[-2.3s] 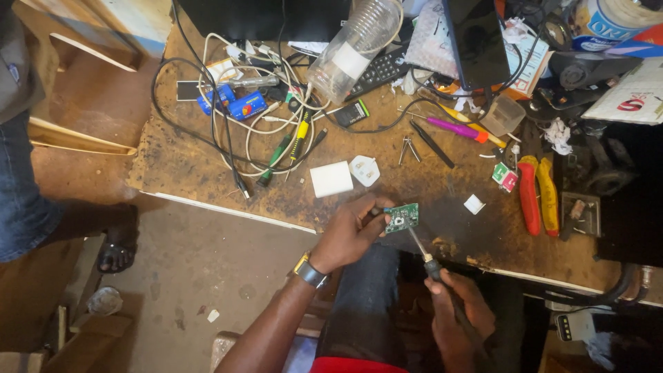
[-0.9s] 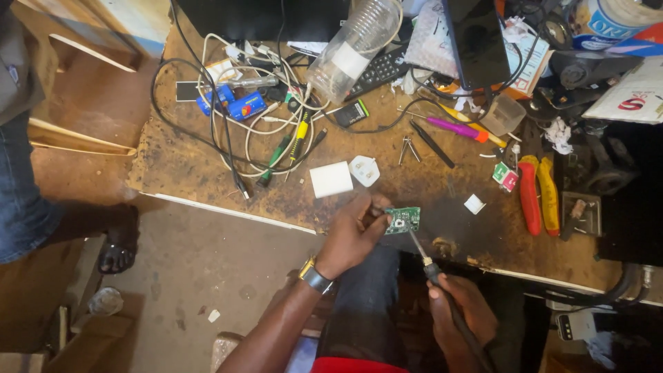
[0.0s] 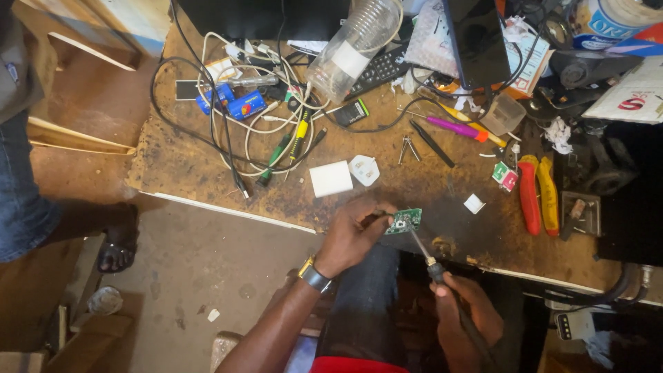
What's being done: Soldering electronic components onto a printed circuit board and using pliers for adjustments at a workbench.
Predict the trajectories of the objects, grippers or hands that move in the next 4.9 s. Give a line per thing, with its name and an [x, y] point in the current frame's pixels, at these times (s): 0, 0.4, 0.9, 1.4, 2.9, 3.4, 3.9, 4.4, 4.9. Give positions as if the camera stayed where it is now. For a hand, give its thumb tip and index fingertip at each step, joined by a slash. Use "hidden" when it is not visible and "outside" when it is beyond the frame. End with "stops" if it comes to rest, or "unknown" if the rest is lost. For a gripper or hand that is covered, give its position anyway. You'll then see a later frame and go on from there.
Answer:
black-handled soldering iron: [451, 294] [449, 295] [446, 294] [455, 294] [457, 297] [456, 297] [453, 298] [465, 293] [452, 255]
left hand: [390, 218]/[395, 212] [389, 219]/[396, 212] [388, 220]/[396, 213] [392, 227]/[398, 209] [397, 238]/[399, 221] [395, 238]/[400, 220] [397, 236]/[402, 215] [400, 242]/[403, 219] [416, 244]/[412, 220]
right hand: [443, 290]/[442, 280] [438, 289]/[441, 282] [437, 289]/[440, 279] [449, 289]/[450, 282] [454, 294]/[454, 286] [450, 297]/[450, 289] [447, 300]/[451, 292] [467, 320]/[475, 284] [424, 255]/[447, 239]

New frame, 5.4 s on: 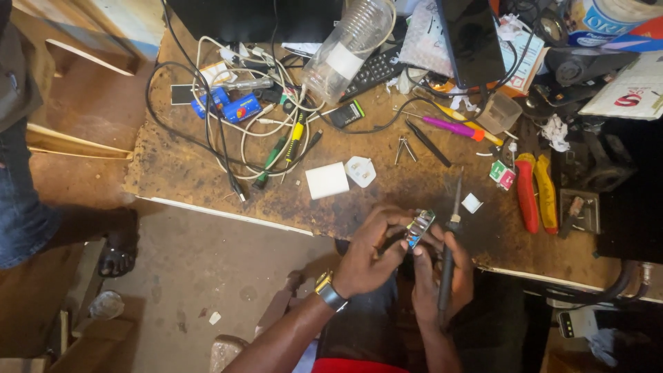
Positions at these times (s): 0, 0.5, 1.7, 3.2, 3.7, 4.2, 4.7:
small green circuit board: [420, 228] [417, 228] [415, 227] [416, 229] [416, 232] [409, 233] [388, 235]
black-handled soldering iron: [450, 252] [445, 255] [452, 252] [448, 256] [446, 259] [451, 261] [434, 286]
left hand: [401, 241]/[411, 224] [409, 233]/[412, 223] [405, 235]/[406, 224] [411, 238]/[412, 227] [409, 240]/[411, 233] [406, 236]/[402, 229] [378, 221]/[383, 223]
right hand: [421, 251]/[448, 237] [412, 253]/[442, 236] [423, 252]/[450, 236] [422, 254]/[441, 244] [420, 257]/[439, 249] [431, 276]/[451, 256] [421, 301]/[444, 281]

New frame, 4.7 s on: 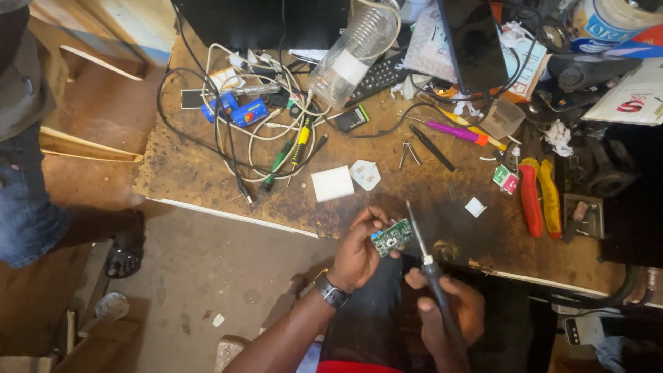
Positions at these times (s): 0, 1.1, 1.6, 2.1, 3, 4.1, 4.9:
black-handled soldering iron: [437, 288] [432, 311] [434, 312] [437, 311] stops
right hand: [424, 302]/[447, 283] [421, 324]/[432, 303] [423, 320]/[432, 302] [427, 318]/[436, 305] stops

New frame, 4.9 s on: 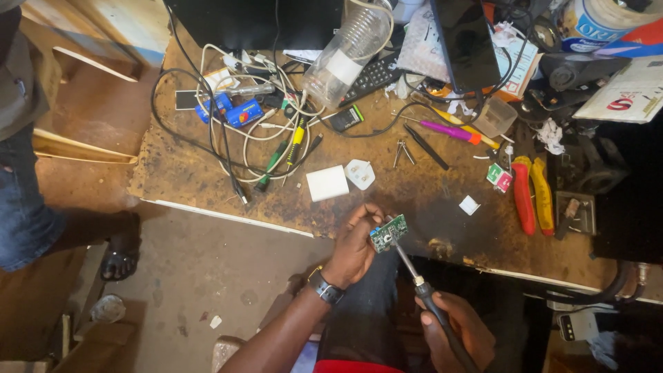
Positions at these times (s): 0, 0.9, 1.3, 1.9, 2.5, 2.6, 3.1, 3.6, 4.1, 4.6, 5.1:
right hand: [424, 318]/[433, 299] [422, 317]/[434, 299] [417, 315]/[421, 304] [417, 317]/[418, 305] [421, 318]/[419, 306] [420, 318]/[418, 303] [422, 319]/[420, 306] [425, 319]/[423, 307] [423, 317]/[425, 303] [418, 319]/[421, 306] [415, 317]/[419, 306]

